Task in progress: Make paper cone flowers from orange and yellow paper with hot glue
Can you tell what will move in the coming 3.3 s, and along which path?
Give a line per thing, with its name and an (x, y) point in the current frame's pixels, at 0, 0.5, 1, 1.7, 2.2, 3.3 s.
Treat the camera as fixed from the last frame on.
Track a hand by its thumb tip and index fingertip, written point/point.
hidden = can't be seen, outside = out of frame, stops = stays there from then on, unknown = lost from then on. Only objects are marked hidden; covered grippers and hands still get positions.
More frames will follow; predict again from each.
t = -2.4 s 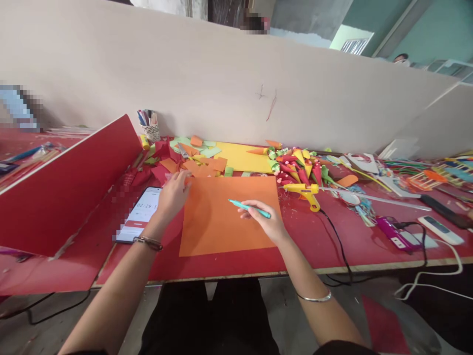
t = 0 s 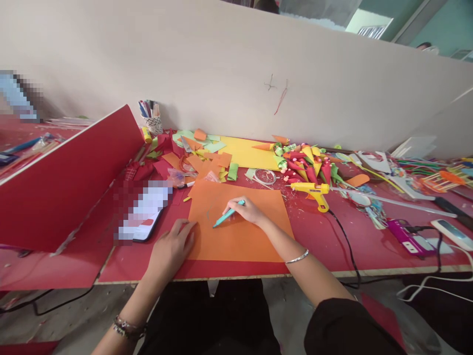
teal pen: (229, 214) (227, 213) (228, 208) (234, 221) (226, 216) (232, 223)
right hand: (228, 202)/(225, 215) (227, 203)/(223, 215) (231, 200)/(223, 211) (232, 204)/(226, 221) (226, 212)/(219, 218) (232, 211)/(230, 230)

